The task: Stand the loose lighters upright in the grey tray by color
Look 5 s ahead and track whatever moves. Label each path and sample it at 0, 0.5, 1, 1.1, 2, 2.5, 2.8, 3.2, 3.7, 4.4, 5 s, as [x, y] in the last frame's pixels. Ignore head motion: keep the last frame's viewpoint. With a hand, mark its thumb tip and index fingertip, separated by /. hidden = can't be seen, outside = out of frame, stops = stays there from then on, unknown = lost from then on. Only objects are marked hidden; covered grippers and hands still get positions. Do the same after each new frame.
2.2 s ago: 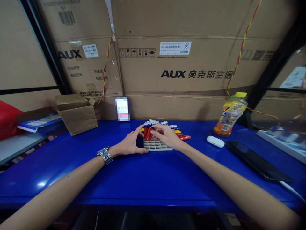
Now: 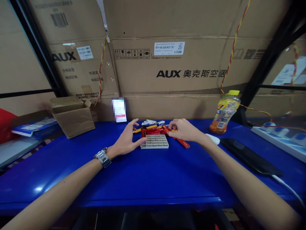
red lighter: [167, 130] [143, 133] [137, 132] [133, 132] [136, 127] [139, 134] [140, 135] [140, 133] hidden hidden hidden
red lighter: [184, 143] [184, 143] [184, 143] [184, 143] [184, 143] [184, 143] [184, 143] [177, 138] [148, 134] [134, 133] [136, 132]
left hand: [145, 139]/[139, 120] [143, 127]/[145, 130] [143, 127]/[135, 138] [145, 129]/[135, 137] [138, 125]/[138, 128] [138, 131]/[138, 134] [139, 131]/[136, 137] [143, 138]/[136, 144] [149, 135]/[148, 141] [144, 135]/[140, 138] [137, 125]/[136, 129]
right hand: [167, 133]/[172, 133] [148, 139]/[147, 138] [152, 148]/[153, 146] [152, 149]/[151, 145] [171, 128]/[172, 131] [169, 130]/[171, 133] [172, 131]/[177, 134] [175, 140]/[180, 140] [148, 144]/[152, 142] [158, 137]/[160, 138] [173, 123]/[175, 126]

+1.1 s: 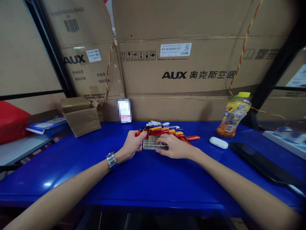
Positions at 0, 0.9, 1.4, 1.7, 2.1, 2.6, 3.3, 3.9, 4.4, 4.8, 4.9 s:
red lighter: [139, 133] [142, 128] [145, 135] [145, 136] [145, 134] hidden hidden hidden hidden hidden hidden
red lighter: [189, 145] [189, 145] [189, 145] [189, 145] [184, 141] [155, 136] [141, 134] [143, 133] [146, 136] stops
left hand: [151, 131]/[141, 138] [144, 127]/[144, 129] [143, 132]/[143, 135] [144, 132]/[141, 138] [148, 140]/[141, 145] [155, 137]/[153, 143] [150, 136]/[146, 139] [143, 126]/[142, 130] [145, 131]/[147, 130] [145, 133]/[145, 129] [145, 134]/[144, 132]
right hand: [157, 150]/[156, 147] [177, 130]/[178, 134] [175, 132]/[177, 135] [178, 134]/[183, 137] [181, 142]/[186, 143] [154, 145]/[158, 143] [163, 138]/[166, 140] [179, 125]/[181, 128] [183, 130]/[183, 133] [190, 136]/[183, 134] [191, 138]/[184, 135]

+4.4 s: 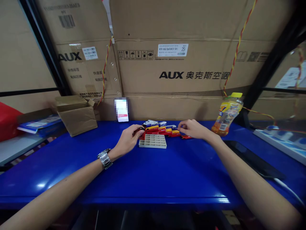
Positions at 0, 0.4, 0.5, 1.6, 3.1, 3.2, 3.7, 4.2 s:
red lighter: [186, 137] [185, 136] [185, 136] [154, 134] [140, 135] [138, 130] [148, 138] [148, 144]
left hand: [142, 130]/[145, 129] [142, 132]/[142, 128] [142, 133]/[141, 131] [156, 141]/[152, 141] [142, 127]/[141, 132] [142, 127]/[142, 131] [145, 135]/[144, 139] [146, 137]/[141, 144]
right hand: [179, 129]/[179, 131] [186, 134]/[180, 133] [187, 136]/[180, 133] [157, 144]/[156, 139] [162, 149]/[157, 143] stops

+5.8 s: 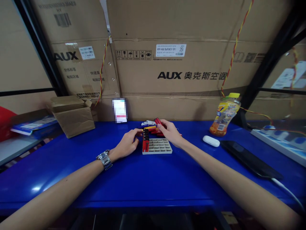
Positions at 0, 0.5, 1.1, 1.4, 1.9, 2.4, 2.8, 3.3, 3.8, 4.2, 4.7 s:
red lighter: [159, 123] [165, 127] [167, 128] [163, 128] [160, 129] [153, 130] [151, 135] stops
red lighter: hidden hidden hidden hidden hidden hidden hidden [159, 132] [158, 132] [162, 116] [165, 123]
left hand: [136, 139]/[143, 132] [140, 138]/[145, 134] [141, 139]/[145, 135] [139, 143]/[146, 134] [139, 145]/[147, 133] stops
right hand: [157, 125]/[155, 123] [161, 120]/[162, 127] [157, 126]/[162, 133] [161, 120]/[158, 130] [154, 126]/[155, 129] [151, 128]/[150, 130] [151, 132]/[151, 135] [159, 133]/[155, 128] [156, 132]/[156, 132] [167, 116]/[167, 118] [161, 124]/[164, 123]

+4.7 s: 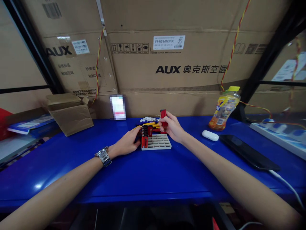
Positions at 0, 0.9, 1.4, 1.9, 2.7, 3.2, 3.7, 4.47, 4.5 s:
red lighter: [164, 119] [162, 126] [152, 130] [151, 134] stops
red lighter: hidden hidden hidden hidden [159, 131] [159, 129] [159, 120] [167, 121] [167, 121]
right hand: [160, 120]/[163, 118] [159, 115]/[162, 126] [150, 127]/[155, 129] [151, 129]/[152, 129] [158, 123]/[157, 124] [156, 131]/[155, 130] [159, 118]/[159, 121] [164, 112]/[165, 122] [165, 111]/[166, 123]

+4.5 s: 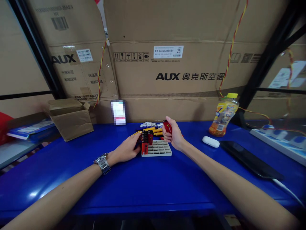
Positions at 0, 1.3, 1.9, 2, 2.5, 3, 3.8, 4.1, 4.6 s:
red lighter: [167, 127] [153, 138] [151, 141] stops
red lighter: hidden hidden [164, 138] [164, 138] [164, 136] [166, 134] [168, 125] [171, 127] [167, 128]
right hand: [165, 117]/[166, 129] [153, 130]/[151, 134] [163, 131]/[160, 132] [167, 137]/[162, 136] [165, 136]/[163, 132] [164, 134]/[165, 134] [164, 123]/[165, 123] [171, 117]/[169, 123] [165, 118]/[165, 122]

